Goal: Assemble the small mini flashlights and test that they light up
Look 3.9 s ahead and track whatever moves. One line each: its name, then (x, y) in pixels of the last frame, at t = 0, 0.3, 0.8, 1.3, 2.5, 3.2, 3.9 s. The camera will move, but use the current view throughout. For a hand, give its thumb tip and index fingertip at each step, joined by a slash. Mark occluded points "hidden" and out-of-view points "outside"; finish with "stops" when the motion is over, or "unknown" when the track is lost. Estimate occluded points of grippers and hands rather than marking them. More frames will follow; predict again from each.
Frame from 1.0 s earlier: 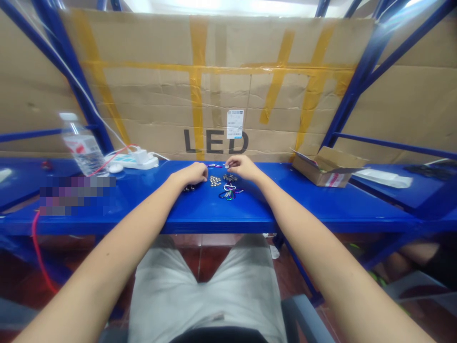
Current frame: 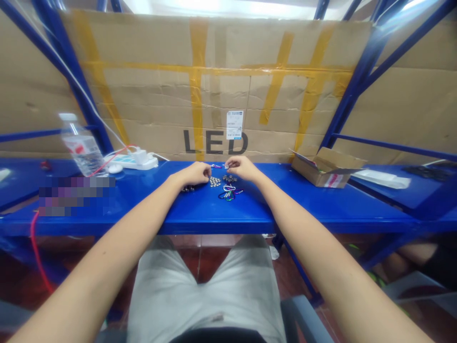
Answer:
left hand: (205, 180)/(209, 179) (218, 167)/(218, 167) (225, 169)/(227, 169) (220, 168)/(225, 166) (205, 179)/(204, 179) (221, 164)/(221, 160) (223, 165)/(221, 165)

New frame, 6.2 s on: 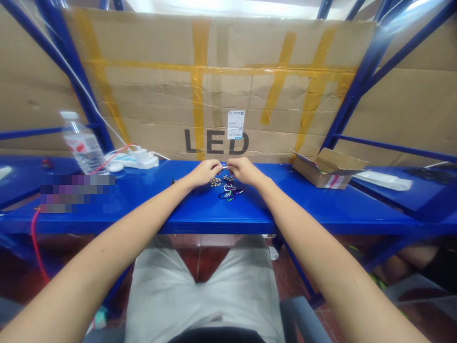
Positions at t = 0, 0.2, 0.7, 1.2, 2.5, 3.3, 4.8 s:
left hand: (222, 166)/(220, 173) (224, 169)/(223, 170) (224, 165)/(225, 166) (224, 167)/(225, 167) (224, 166)/(224, 168) (224, 165)/(224, 166) (226, 169)/(230, 171)

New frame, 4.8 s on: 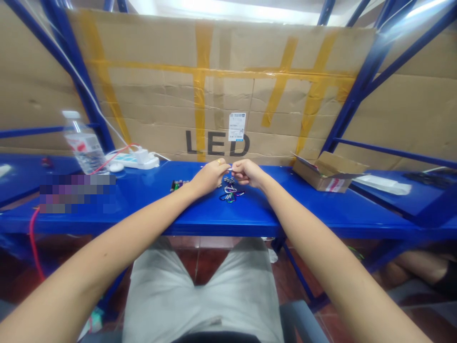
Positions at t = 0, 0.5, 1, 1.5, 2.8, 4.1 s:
blue mini flashlight: (229, 169) (227, 168) (220, 164) hidden hidden hidden
left hand: (227, 171)/(230, 173) (226, 168)/(229, 169) (222, 166)/(223, 164) (221, 172)/(228, 172) (222, 186)/(223, 187) (219, 176)/(223, 177)
right hand: (233, 173)/(235, 171) (231, 168)/(232, 170) (234, 166)/(236, 171) (231, 185)/(229, 186) (232, 189)/(231, 190) (232, 181)/(227, 183)

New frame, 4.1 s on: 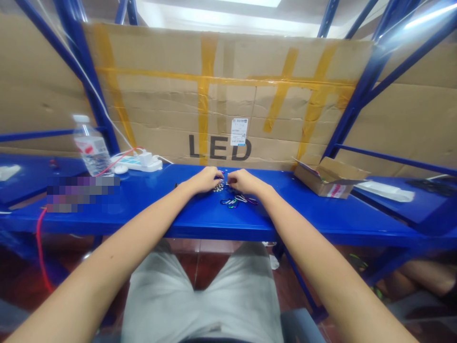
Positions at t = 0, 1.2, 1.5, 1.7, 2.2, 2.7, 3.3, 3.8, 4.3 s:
left hand: (221, 180)/(225, 180) (221, 183)/(225, 184) (221, 180)/(224, 177) (221, 177)/(225, 171) (226, 166)/(223, 168) (221, 152)/(220, 163) (209, 145)/(225, 159) (208, 157)/(222, 158) (208, 158)/(223, 158)
right hand: (233, 185)/(228, 187) (233, 183)/(228, 187) (234, 178)/(228, 178) (232, 176)/(229, 174) (229, 174)/(228, 173) (225, 172)/(226, 171) (221, 176)/(218, 173) stops

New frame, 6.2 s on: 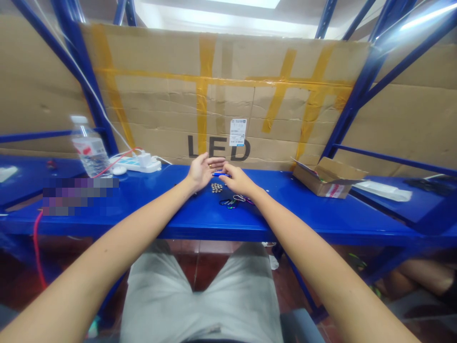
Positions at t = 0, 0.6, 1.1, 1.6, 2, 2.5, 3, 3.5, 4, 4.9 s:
left hand: (208, 152)/(224, 158) (208, 153)/(225, 158) (203, 147)/(222, 154) (203, 146)/(223, 155) (222, 170)/(221, 171) (211, 172)/(213, 172) (211, 178)/(212, 178) (206, 176)/(206, 177) (204, 173)/(205, 175) (195, 195)/(202, 185)
right hand: (220, 176)/(224, 176) (220, 175)/(221, 176) (221, 176)/(217, 175) (222, 174)/(214, 169) (225, 176)/(223, 170) (232, 175)/(226, 174) (233, 177)/(226, 177) (236, 178)/(229, 179) stops

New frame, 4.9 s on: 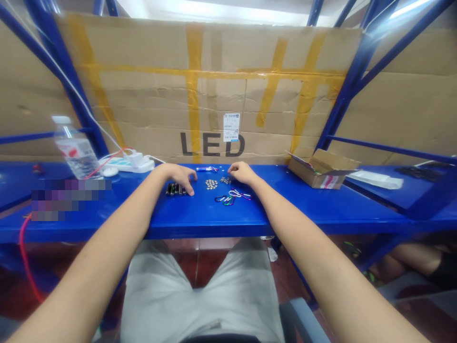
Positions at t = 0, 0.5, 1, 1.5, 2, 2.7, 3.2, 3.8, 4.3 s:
purple mini flashlight: hidden (189, 184) (215, 164) (228, 162) (226, 165) (220, 169) (219, 177) (218, 178) (222, 165)
left hand: (191, 194)/(197, 183) (190, 198)/(200, 180) (220, 169)/(220, 156) (206, 176)/(212, 176) (204, 180)/(209, 182) (199, 183)/(201, 183) (197, 185)/(202, 185) (201, 180)/(201, 180) (219, 168)/(221, 165)
right hand: (233, 174)/(227, 174) (231, 171)/(227, 173) (221, 166)/(221, 170) (226, 168)/(225, 165) (224, 172)/(223, 168) (218, 174)/(220, 173) (218, 184)/(216, 180) (218, 185)/(214, 181) (224, 169)/(218, 167)

